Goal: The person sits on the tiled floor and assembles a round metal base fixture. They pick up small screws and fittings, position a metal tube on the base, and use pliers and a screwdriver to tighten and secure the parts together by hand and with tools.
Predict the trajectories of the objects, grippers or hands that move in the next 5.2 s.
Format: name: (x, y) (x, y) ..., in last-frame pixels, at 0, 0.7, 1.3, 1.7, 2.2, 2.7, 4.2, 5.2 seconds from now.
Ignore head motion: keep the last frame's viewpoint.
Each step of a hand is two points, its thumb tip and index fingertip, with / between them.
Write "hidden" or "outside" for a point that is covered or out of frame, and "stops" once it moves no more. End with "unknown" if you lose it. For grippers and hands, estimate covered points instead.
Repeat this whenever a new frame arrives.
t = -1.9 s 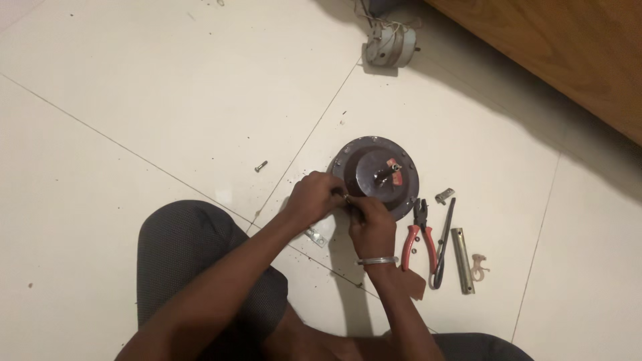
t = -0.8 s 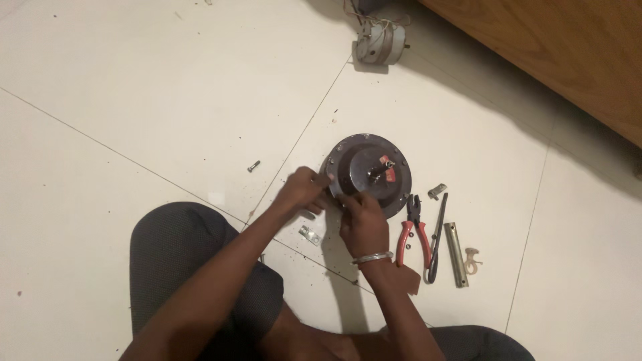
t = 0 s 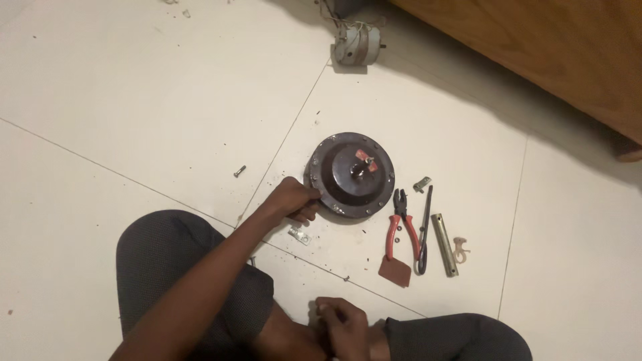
round dark metal fan motor housing: (352, 175) (354, 179) (326, 186) (328, 188) (327, 190) (335, 194) (336, 213) (334, 234)
brass-colored metal tube: (444, 245) (444, 245) (444, 245) (444, 245) (444, 245) (444, 245) (444, 282) (374, 323)
left hand: (319, 191)/(315, 206) (316, 174)/(317, 191) (289, 193)/(286, 209) (301, 213)/(295, 221) (268, 171)/(270, 189) (304, 201)/(300, 215) (307, 235)/(302, 241) (307, 254)/(294, 254)
right hand: (321, 300)/(317, 298) (331, 285)/(326, 281) (298, 303)/(292, 301) (300, 304)/(294, 301) (301, 312)/(295, 310) (309, 313)/(302, 312) (426, 272)/(435, 265) (358, 303)/(373, 292)

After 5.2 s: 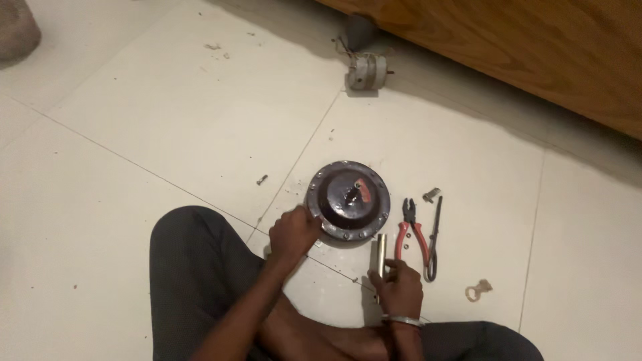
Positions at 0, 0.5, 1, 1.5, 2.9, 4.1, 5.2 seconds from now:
round dark metal fan motor housing: (348, 201) (347, 202) (354, 201) (360, 204) (364, 196) (364, 202) (388, 192)
brass-colored metal tube: (381, 264) (368, 265) (379, 262) hidden (407, 259) stops
beige plastic ring bracket: (478, 291) (478, 291) (478, 291) (478, 291) (478, 291) (478, 291) (427, 205)
left hand: (322, 219)/(310, 219) (355, 191)/(355, 186) (362, 180)/(359, 181) (364, 193)/(359, 190) (370, 195)/(371, 182) (379, 195)/(372, 188) (390, 200)/(384, 169)
right hand: (373, 272)/(388, 264) (361, 274)/(373, 271) (373, 263)/(387, 252) (357, 203)/(361, 192) (375, 185)/(372, 185) (385, 206)/(378, 211) (436, 206)/(437, 207)

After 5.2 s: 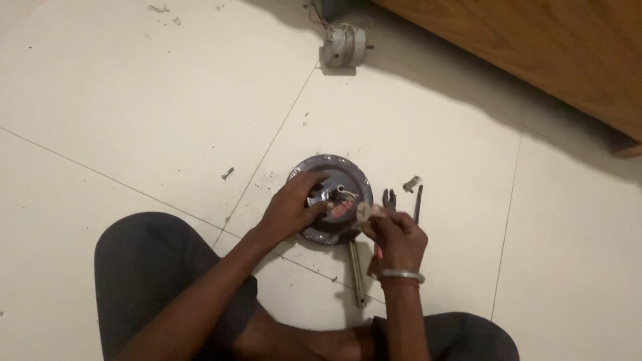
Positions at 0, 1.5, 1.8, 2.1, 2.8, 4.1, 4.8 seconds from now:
round dark metal fan motor housing: (329, 199) (323, 196) (320, 195) (317, 195) (314, 198) stops
beige plastic ring bracket: (369, 212) (340, 171) (378, 187) (368, 226) (358, 239) (355, 241) (349, 241)
left hand: (331, 207)/(325, 173) (332, 186)/(335, 159) (327, 199)/(337, 173) (331, 198)/(334, 186) (319, 199)/(327, 186) (315, 198)/(320, 185) (303, 190)/(311, 185)
right hand: (378, 213)/(379, 213) (358, 188)/(370, 169) (383, 208)/(392, 202) (371, 246)/(378, 243) (362, 255)/(367, 255) (360, 259)/(366, 257) (352, 256)/(359, 255)

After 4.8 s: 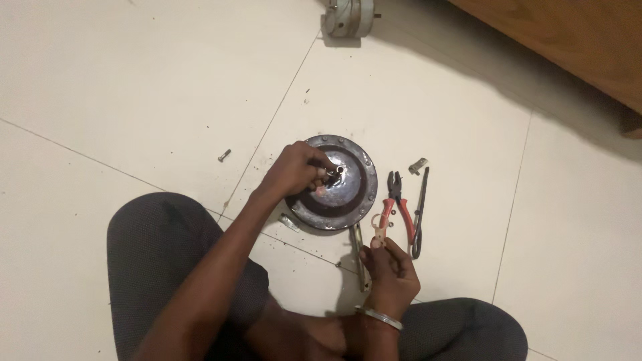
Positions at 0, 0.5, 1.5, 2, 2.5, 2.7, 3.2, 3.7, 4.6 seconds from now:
round dark metal fan motor housing: (331, 182) (323, 189) (309, 186) (307, 184) (307, 185) (307, 186) (308, 184) (311, 182) (316, 179)
beige plastic ring bracket: (379, 230) (363, 236) (354, 233) (352, 233) (335, 209) (330, 175) (325, 172) stops
left hand: (322, 172)/(330, 167) (305, 171)/(319, 168) (302, 190)/(303, 166) (299, 183)/(300, 163) (287, 179)/(291, 153) (282, 162)/(286, 146) (310, 135)/(319, 153) (310, 151)/(304, 147) (308, 182)/(314, 162)
right hand: (377, 243)/(383, 241) (360, 250)/(367, 247) (352, 249)/(357, 243) (347, 246)/(356, 239) (322, 219)/(339, 206) (312, 181)/(335, 176) (300, 175)/(325, 177) (301, 184)/(327, 191) (306, 179)/(325, 179)

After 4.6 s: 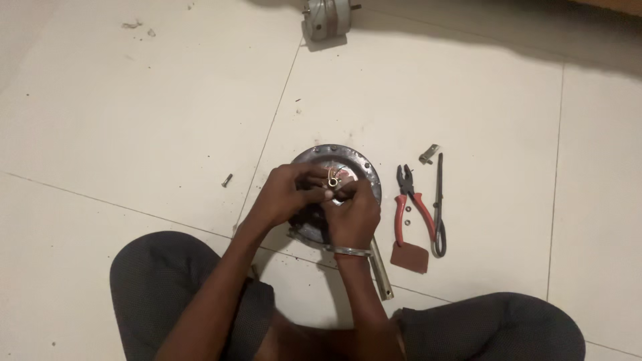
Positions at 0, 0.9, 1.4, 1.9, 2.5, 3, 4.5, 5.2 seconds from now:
brass-colored metal tube: (380, 270) (380, 270) (391, 263) (399, 279) stops
beige plastic ring bracket: (340, 187) (344, 178) (352, 178) (355, 177) (352, 181) stops
small dark screw: (354, 280) (354, 280) (354, 280) (352, 241) (349, 192) (344, 190) (346, 195) (342, 191)
left hand: (325, 197)/(328, 176) (331, 188)/(329, 174) (339, 186)/(338, 172) (340, 185)/(340, 171) (336, 188)/(337, 177) stops
right hand: (325, 194)/(343, 191) (409, 254)/(419, 248) (384, 266)/(399, 250) (365, 269)/(362, 261) (350, 191)/(363, 191) (345, 188)/(367, 190) (349, 192)/(347, 193) (349, 190)/(337, 202)

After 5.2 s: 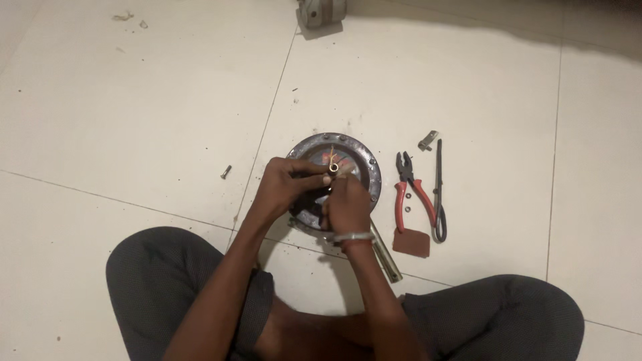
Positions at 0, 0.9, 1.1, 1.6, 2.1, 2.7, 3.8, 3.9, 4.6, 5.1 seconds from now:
right hand: (341, 178)/(330, 191) (341, 178)/(335, 184) (341, 173)/(330, 181) (341, 175)/(335, 180) (342, 181)/(340, 182) (341, 179)/(342, 176) (339, 174)/(338, 182) (340, 173)/(335, 184) (341, 175)/(340, 175) (343, 175)/(339, 183)

